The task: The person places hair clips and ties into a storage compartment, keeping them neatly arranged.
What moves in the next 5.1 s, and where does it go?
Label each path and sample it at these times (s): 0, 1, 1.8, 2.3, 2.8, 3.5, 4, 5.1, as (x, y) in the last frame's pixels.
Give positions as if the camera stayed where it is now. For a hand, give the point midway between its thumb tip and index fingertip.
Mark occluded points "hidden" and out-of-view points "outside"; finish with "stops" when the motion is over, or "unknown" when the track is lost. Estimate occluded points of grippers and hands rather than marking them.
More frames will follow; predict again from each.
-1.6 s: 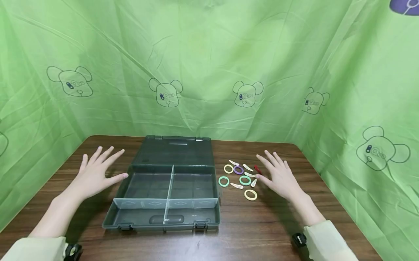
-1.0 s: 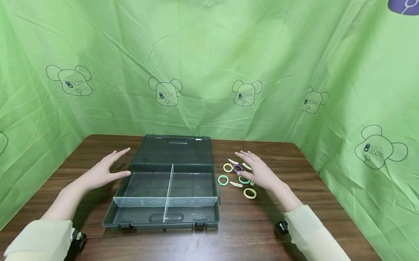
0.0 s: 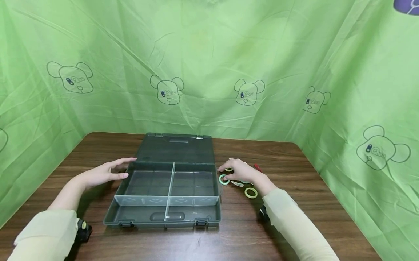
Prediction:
mint green hair tie: (224, 179) (225, 179) (225, 171) (218, 163) (203, 155) (174, 155) (157, 160) (140, 185)
right hand: (220, 176) (221, 177) (223, 167) (216, 160) (201, 151) (170, 150) (153, 155) (138, 181)

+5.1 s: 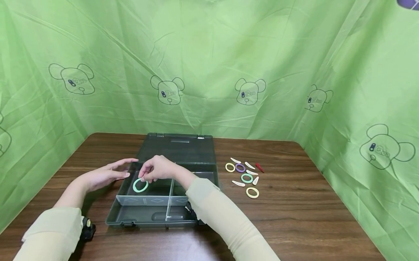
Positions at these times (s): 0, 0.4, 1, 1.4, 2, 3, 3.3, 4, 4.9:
mint green hair tie: (141, 185) (136, 192) stops
right hand: (139, 181) (135, 187) (135, 190) (135, 189) (141, 175) (165, 163) (182, 161) (210, 166) (245, 179)

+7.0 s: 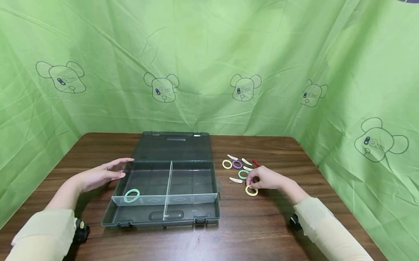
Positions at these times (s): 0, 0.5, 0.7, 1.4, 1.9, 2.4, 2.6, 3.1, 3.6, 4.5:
yellow hair tie: (251, 190) (252, 187) (249, 185) (240, 181) (230, 171) (215, 164) (209, 161) (189, 157) (169, 158) (149, 172)
right hand: (249, 188) (249, 185) (247, 183) (236, 179) (226, 168) (211, 161) (205, 157) (186, 153) (165, 155) (145, 168)

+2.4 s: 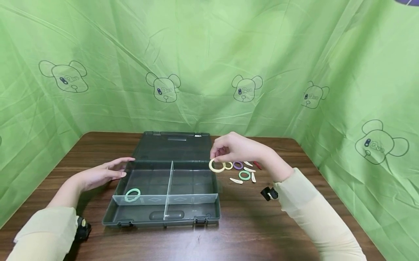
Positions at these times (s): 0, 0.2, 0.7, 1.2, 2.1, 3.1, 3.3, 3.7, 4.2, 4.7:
yellow hair tie: (217, 165) (211, 162) (191, 158) (171, 159) (151, 172) (146, 194) (146, 194) stops
right hand: (213, 162) (207, 158) (187, 154) (166, 155) (147, 168) (140, 191) (140, 192) (141, 192) (143, 193) (143, 188)

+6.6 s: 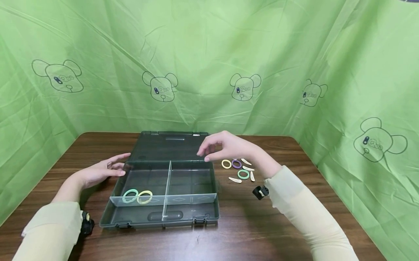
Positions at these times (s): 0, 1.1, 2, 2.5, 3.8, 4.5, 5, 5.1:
mint green hair tie: (244, 174) (244, 174) (244, 174) (244, 175) (244, 174) (239, 170) (230, 167) (228, 166)
right hand: (201, 159) (239, 162) (243, 171) (243, 173) (241, 172) (235, 167) (228, 163) (226, 163)

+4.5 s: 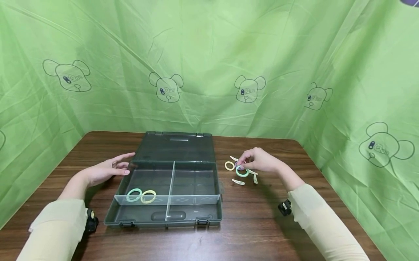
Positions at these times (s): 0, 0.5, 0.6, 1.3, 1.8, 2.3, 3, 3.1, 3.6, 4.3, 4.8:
mint green hair tie: (242, 171) (234, 168) (231, 167) (205, 164) (187, 165) (172, 172) (164, 184) (164, 184) (163, 191) (163, 196) (163, 196)
right hand: (238, 168) (231, 165) (229, 164) (202, 160) (183, 160) (167, 168) (157, 181) (157, 183) (156, 190) stops

